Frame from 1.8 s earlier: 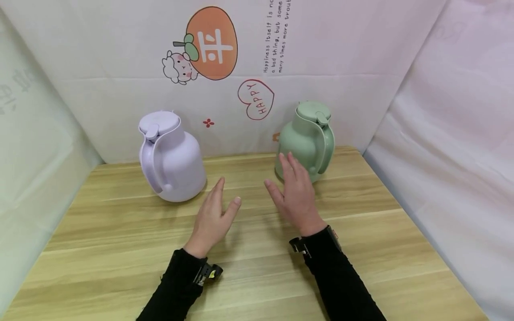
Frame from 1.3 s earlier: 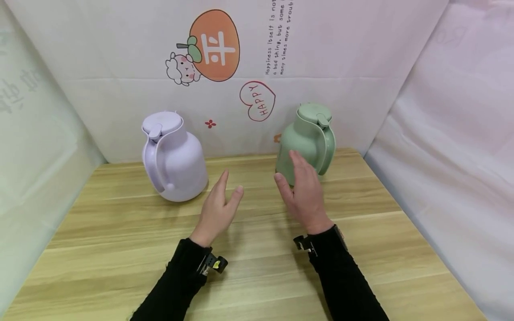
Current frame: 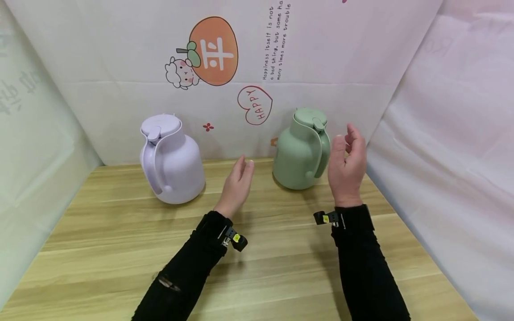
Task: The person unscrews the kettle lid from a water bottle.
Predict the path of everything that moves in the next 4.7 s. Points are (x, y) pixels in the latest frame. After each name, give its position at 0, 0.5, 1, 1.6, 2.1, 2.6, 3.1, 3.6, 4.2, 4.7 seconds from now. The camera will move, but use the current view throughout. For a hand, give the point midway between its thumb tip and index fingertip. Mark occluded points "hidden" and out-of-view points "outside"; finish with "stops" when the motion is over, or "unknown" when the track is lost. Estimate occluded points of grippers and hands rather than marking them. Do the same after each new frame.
green kettle: (300, 155) (300, 155) (300, 155) (300, 155) (300, 155) (301, 155) (301, 155) (298, 158) (291, 162) (284, 167)
green kettle lid: (311, 117) (311, 117) (311, 117) (311, 117) (311, 117) (311, 117) (311, 118) (306, 120) (298, 123) (291, 127)
left hand: (252, 157) (257, 153) (264, 152) (272, 151) (278, 151) (282, 149) (285, 148) (280, 149) (271, 150) (264, 155)
right hand: (349, 130) (359, 128) (361, 134) (357, 142) (349, 145) (328, 141) (324, 143) (319, 149) (310, 155) (308, 158)

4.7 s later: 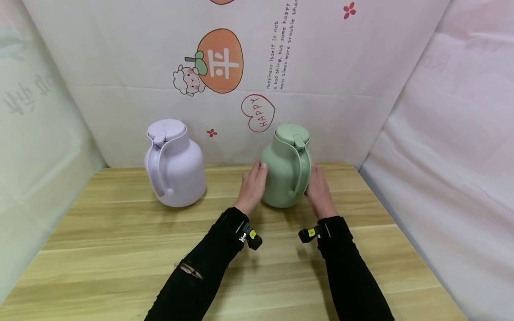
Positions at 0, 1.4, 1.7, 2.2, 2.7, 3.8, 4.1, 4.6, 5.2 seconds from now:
green kettle: (285, 172) (276, 181) (275, 182) (271, 186) (269, 190) (266, 196) stops
green kettle lid: (292, 134) (281, 142) (280, 143) (276, 145) (273, 148) (270, 154) stops
left hand: (266, 160) (256, 167) (254, 168) (251, 169) (248, 172) (244, 179) stops
right hand: (309, 165) (298, 170) (302, 173) (302, 176) (300, 179) (298, 185) stops

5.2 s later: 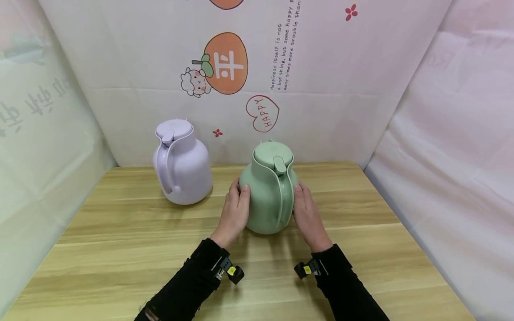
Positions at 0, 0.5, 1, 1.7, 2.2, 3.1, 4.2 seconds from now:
right hand: (301, 182) (301, 183) (301, 183) (301, 183) (308, 184) (294, 197) (282, 202)

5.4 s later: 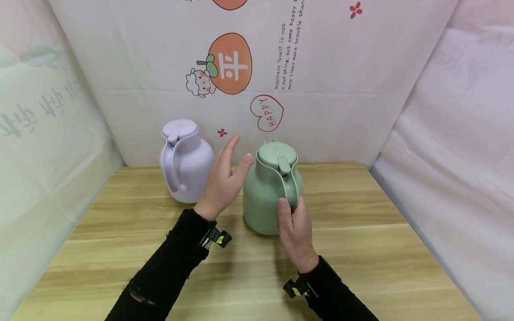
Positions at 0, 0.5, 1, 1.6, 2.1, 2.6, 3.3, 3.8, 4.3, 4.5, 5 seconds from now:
left hand: (249, 143) (283, 144) (296, 157) (296, 160) (296, 161) (297, 161) stops

